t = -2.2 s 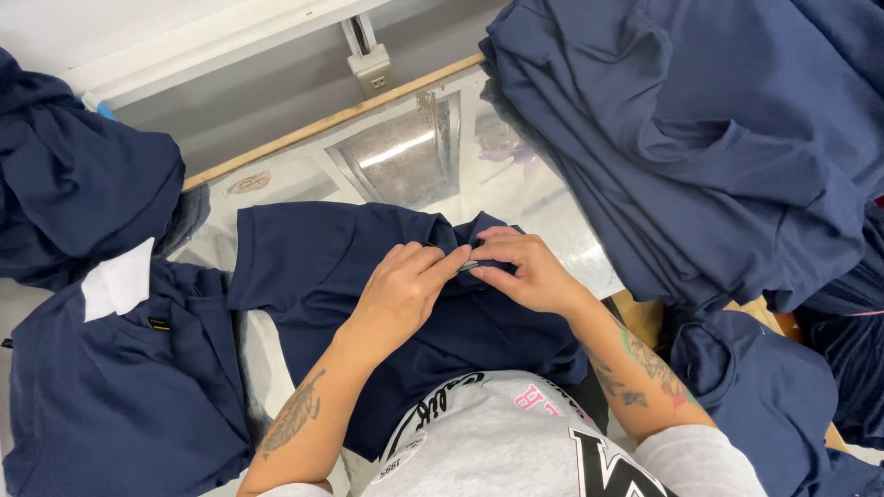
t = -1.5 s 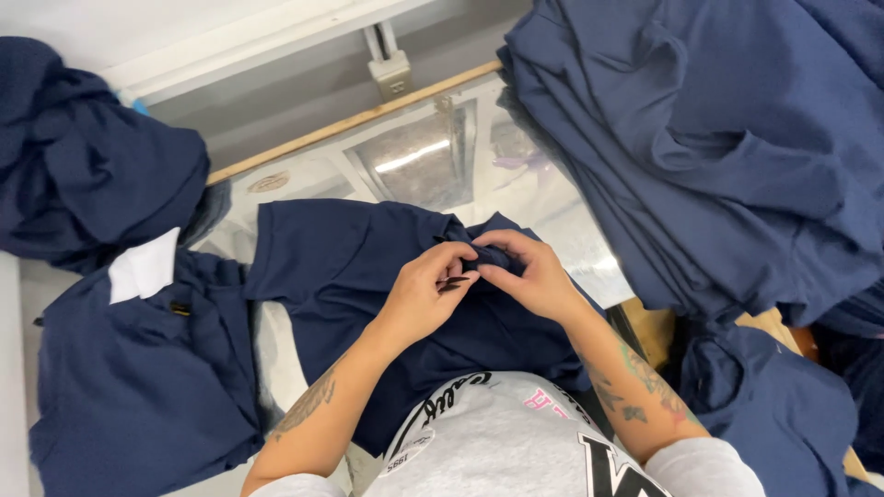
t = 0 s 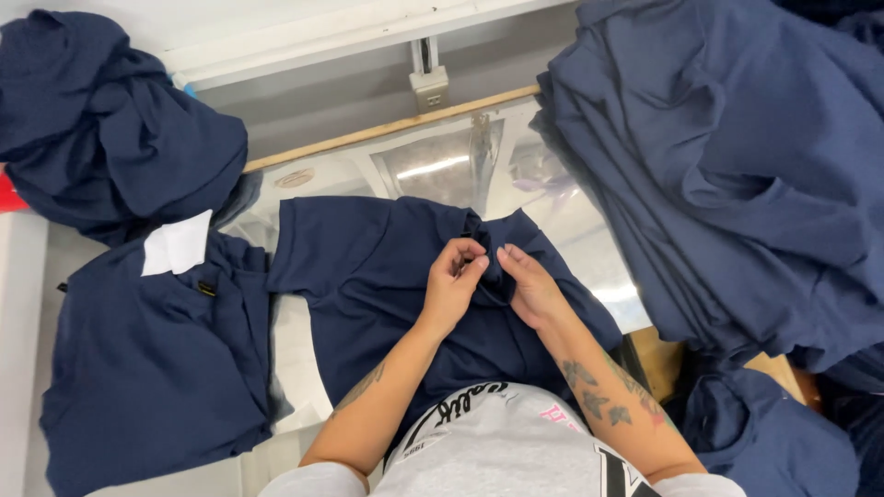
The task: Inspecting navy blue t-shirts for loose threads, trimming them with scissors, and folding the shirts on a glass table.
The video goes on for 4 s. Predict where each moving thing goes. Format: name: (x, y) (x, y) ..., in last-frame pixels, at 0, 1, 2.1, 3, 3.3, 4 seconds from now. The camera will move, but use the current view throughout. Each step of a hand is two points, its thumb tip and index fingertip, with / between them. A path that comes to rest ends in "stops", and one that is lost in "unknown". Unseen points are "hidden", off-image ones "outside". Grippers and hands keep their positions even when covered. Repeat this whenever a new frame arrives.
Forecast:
small black thread snips: (466, 262) (470, 274) (471, 271) (478, 275) (490, 276) (494, 282)
left hand: (482, 256)/(480, 251) (491, 270)/(486, 251) (490, 267)/(492, 242) (493, 277)/(489, 246) (489, 283)/(496, 261) (484, 282)/(495, 272)
right hand: (502, 254)/(497, 257) (504, 258)/(491, 262) (509, 273)/(506, 264) (501, 276)/(502, 266) (501, 278)/(502, 268) (497, 290)/(496, 280)

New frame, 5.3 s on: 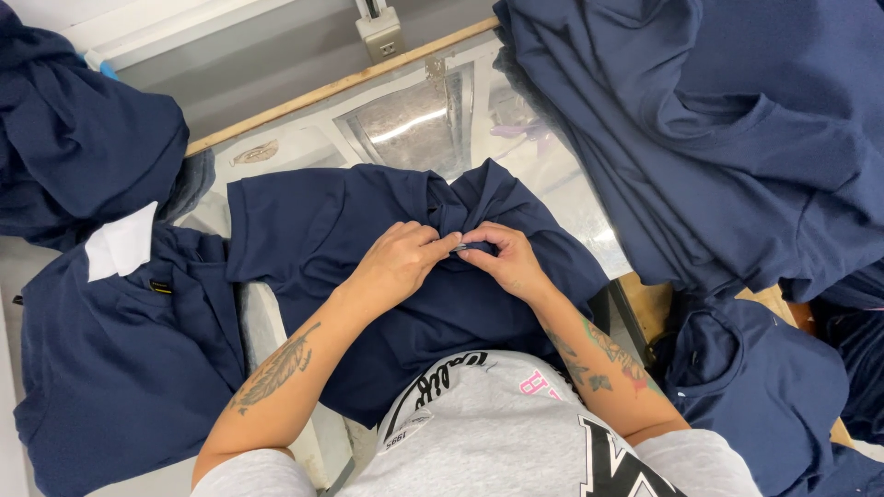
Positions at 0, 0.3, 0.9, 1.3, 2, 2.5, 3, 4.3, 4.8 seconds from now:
navy blue t-shirt: (412, 283) (411, 284) (413, 285) (413, 283) (436, 263) (446, 286) (453, 285) (452, 298) (453, 296)
small black thread snips: (457, 248) (456, 249) (458, 246) hidden hidden hidden (439, 227) (448, 269) (441, 268)
left hand: (446, 251)/(458, 241) (446, 252)/(459, 242) (446, 249)/(462, 238) (454, 245)/(452, 206) (277, 154)/(271, 132) (429, 222)/(429, 210) (474, 232)/(470, 208) (453, 256)/(460, 254) (459, 256)/(463, 250)
right hand: (460, 256)/(457, 245) (460, 254)/(457, 244) (459, 254)/(459, 243) (460, 251)/(463, 233) (631, 151)/(641, 189) (472, 225)/(463, 220) (486, 230)/(471, 228) (472, 245)/(467, 249) (487, 241)/(475, 248)

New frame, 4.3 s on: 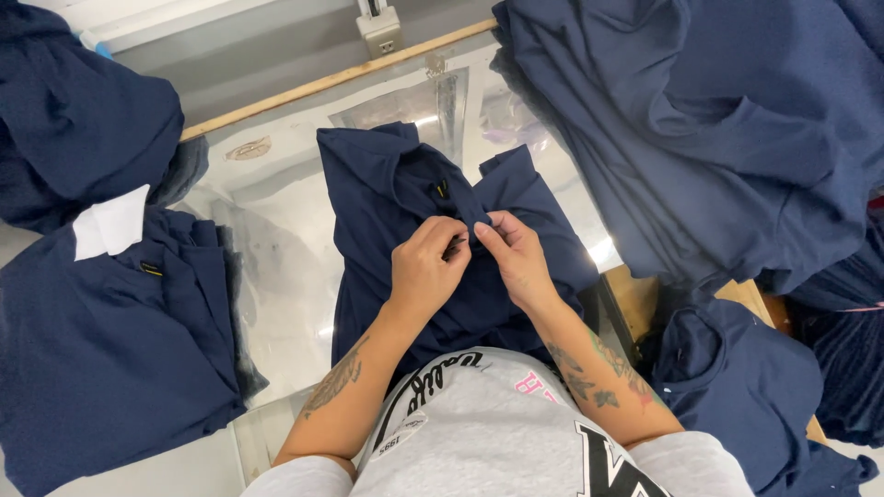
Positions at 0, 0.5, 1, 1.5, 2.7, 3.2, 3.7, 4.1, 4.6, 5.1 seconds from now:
small black thread snips: (453, 246) (447, 244) (451, 236) (455, 233) (461, 241) (458, 224) (455, 205) (452, 210) (447, 213) (432, 208)
left hand: (458, 233)/(465, 231) (464, 234)/(468, 228) (474, 228)/(470, 218) (475, 228)/(473, 219) (477, 227)/(479, 222) (472, 191)/(478, 165) (486, 205)/(491, 197) (479, 208)/(485, 202) (477, 218)/(479, 202) (466, 223)/(469, 217)
right hand: (476, 225)/(471, 230) (489, 223)/(477, 230) (492, 222)/(478, 229) (493, 219)/(480, 224) (493, 212)/(479, 223) (489, 223)/(479, 228) (508, 195)/(483, 206) (507, 193)/(479, 208) (497, 212)/(485, 215) (499, 201)/(490, 217)

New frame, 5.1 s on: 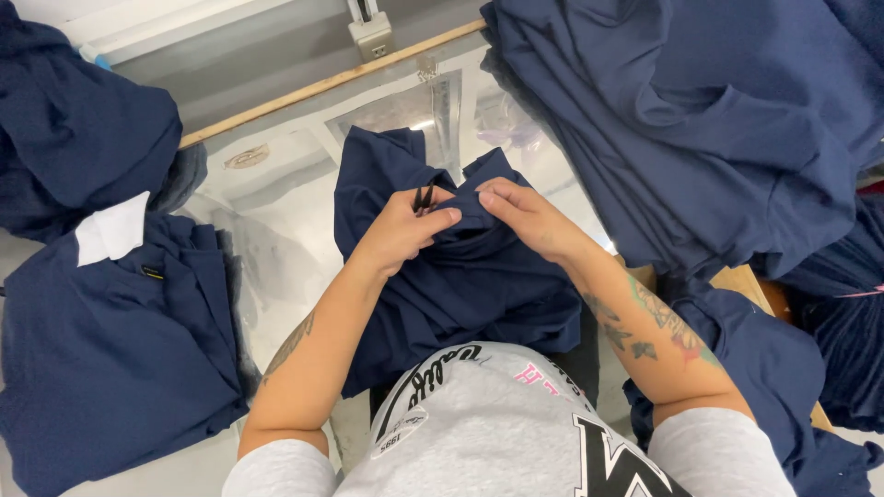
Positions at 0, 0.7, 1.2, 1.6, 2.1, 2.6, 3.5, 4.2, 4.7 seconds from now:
navy blue t-shirt: (459, 276) (453, 280) (480, 277) (369, 261) (388, 259) (385, 254) (380, 259) (373, 261) (373, 259)
small black thread snips: (423, 202) hidden hidden hidden hidden (418, 182) (437, 197) stops
left hand: (457, 215)/(460, 210) (464, 221)/(462, 206) (392, 217)/(397, 210) (229, 228)/(210, 211) (445, 176)/(464, 151) (432, 173)/(431, 152) (447, 182)/(450, 181) (450, 181)/(454, 164) (449, 180)/(454, 173)
right hand: (488, 193)/(480, 209) (477, 213)/(470, 215) (782, 189)/(809, 177) (452, 151)/(454, 157) (466, 165)/(456, 176) (463, 170)/(459, 181) (471, 183)/(472, 194) (484, 191)/(465, 193) (477, 192)/(460, 196)

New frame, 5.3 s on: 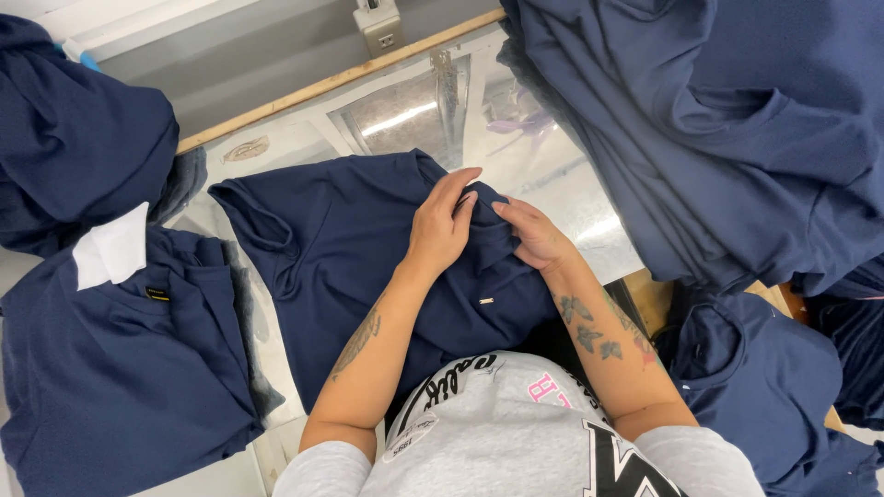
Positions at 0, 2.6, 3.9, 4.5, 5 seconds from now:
navy blue t-shirt: (391, 276) (422, 231) (397, 234) (390, 230) (374, 235)
small black thread snips: (460, 204) hidden hidden (487, 250) (499, 229)
left hand: (472, 193)/(479, 171) (356, 223)/(354, 204) (461, 221)/(467, 208) (485, 247)/(498, 235) (513, 218)/(512, 206)

